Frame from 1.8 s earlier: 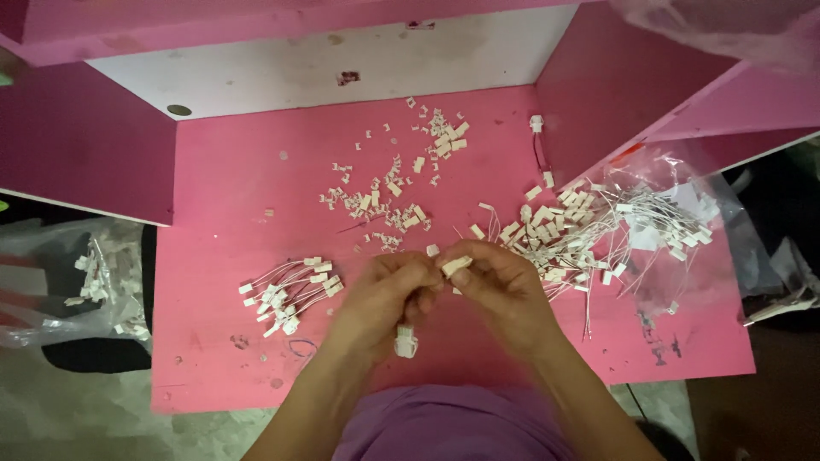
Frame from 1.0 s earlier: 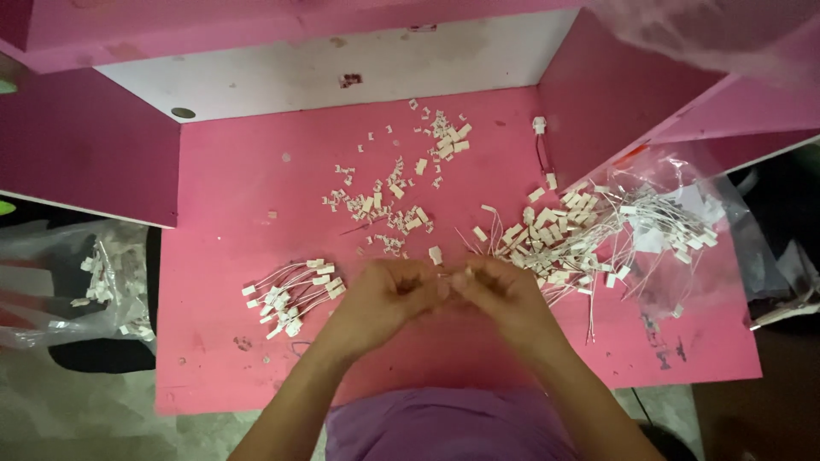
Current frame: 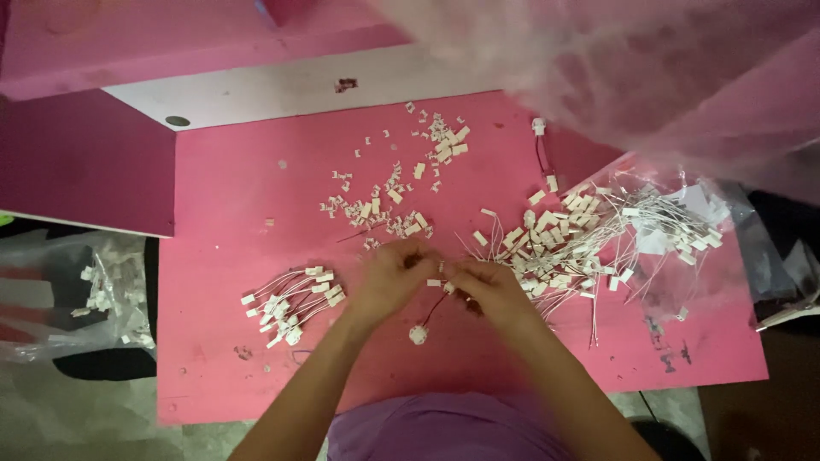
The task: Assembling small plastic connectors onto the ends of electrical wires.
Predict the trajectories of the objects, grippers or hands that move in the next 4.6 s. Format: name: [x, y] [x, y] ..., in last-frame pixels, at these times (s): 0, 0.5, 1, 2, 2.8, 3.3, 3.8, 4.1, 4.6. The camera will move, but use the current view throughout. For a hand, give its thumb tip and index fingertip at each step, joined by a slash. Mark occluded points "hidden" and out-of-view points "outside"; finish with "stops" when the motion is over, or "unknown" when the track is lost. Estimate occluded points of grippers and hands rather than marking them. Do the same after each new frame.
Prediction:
red and black wire with white plug and connector: [434, 309] [462, 274] [459, 273] [461, 286] [467, 330] [442, 341] [467, 317] [479, 293] [474, 292]
white twin wire with small connector: [448, 283] hidden hidden hidden [437, 254] [436, 245] [434, 260] [454, 281] [463, 287]
tangled bunch of white wires with connectors: [533, 266] [533, 266] [533, 266] [533, 266] [533, 266] [533, 266] [524, 265] [492, 295] [492, 295]
left hand: [437, 266]/[438, 267] [448, 279]/[452, 262] [449, 284]/[449, 265] [456, 294]/[454, 280] [424, 286]/[424, 287] [434, 280]/[445, 275] [435, 243]/[447, 247] [460, 274]/[465, 281] [455, 284]/[465, 292]
right hand: [452, 272]/[442, 275] [474, 257]/[469, 257] [473, 258]/[473, 263] [470, 273]/[469, 276] [465, 299]/[462, 288] [448, 293]/[443, 307] [469, 282]/[454, 272] [500, 252]/[489, 243] [497, 259]/[489, 254]

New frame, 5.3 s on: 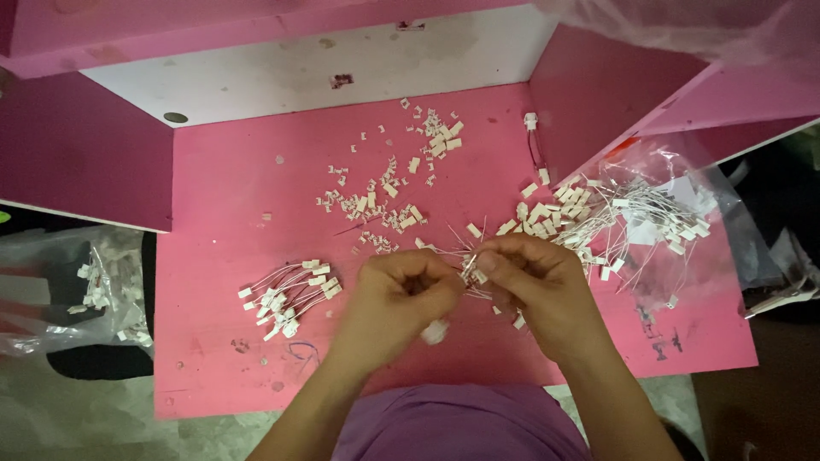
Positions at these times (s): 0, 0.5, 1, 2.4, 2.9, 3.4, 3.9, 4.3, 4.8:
red and black wire with white plug and connector: [454, 297] [468, 279] [469, 278] [452, 285] [455, 284] [462, 285] [468, 310] [447, 319] [442, 311]
white twin wire with small connector: [464, 270] [463, 276] [462, 277] [452, 275] [437, 285] [437, 295] [453, 319] [432, 320] [421, 318]
left hand: [454, 285]/[460, 290] [450, 299]/[449, 309] [449, 298]/[444, 309] [441, 281]/[447, 285] [450, 285]/[452, 286] [456, 287]/[449, 281] [384, 258]/[387, 258] [408, 269]/[401, 261] [446, 286]/[450, 273]
right hand: [487, 258]/[479, 261] [489, 257]/[476, 259] [489, 256]/[476, 259] [472, 265]/[460, 265] [466, 268]/[457, 273] [468, 266]/[457, 270] [477, 282]/[472, 292] [455, 287]/[453, 299] [462, 277]/[455, 283]

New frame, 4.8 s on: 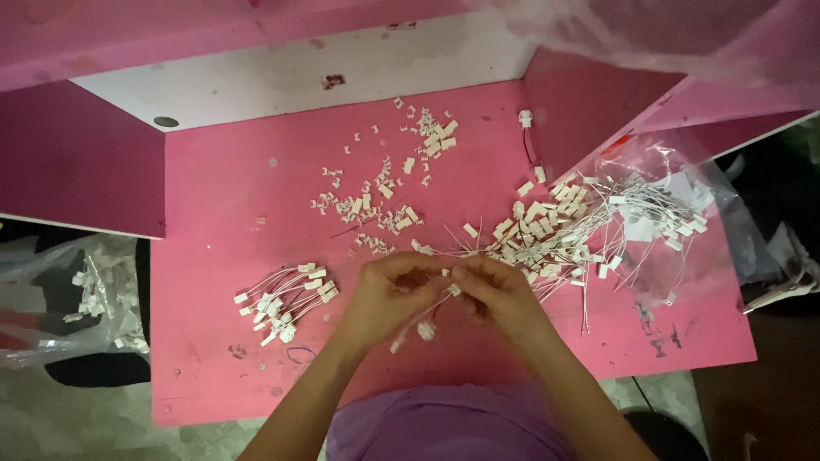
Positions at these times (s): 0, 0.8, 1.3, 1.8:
red and black wire with white plug and connector: [438, 309] [412, 329] [305, 293] [303, 305]
white twin wire with small connector: [418, 316] [412, 310] [300, 294] [297, 309]
white twin wire with small connector: hidden hidden [541, 189] [539, 230]
left hand: [443, 284]/[447, 271] [411, 307]/[411, 288] [337, 267]/[331, 259] [465, 268]/[466, 269]
right hand: [459, 273]/[453, 280] [440, 290]/[442, 291] [531, 211]/[511, 191] [524, 240]/[526, 227]

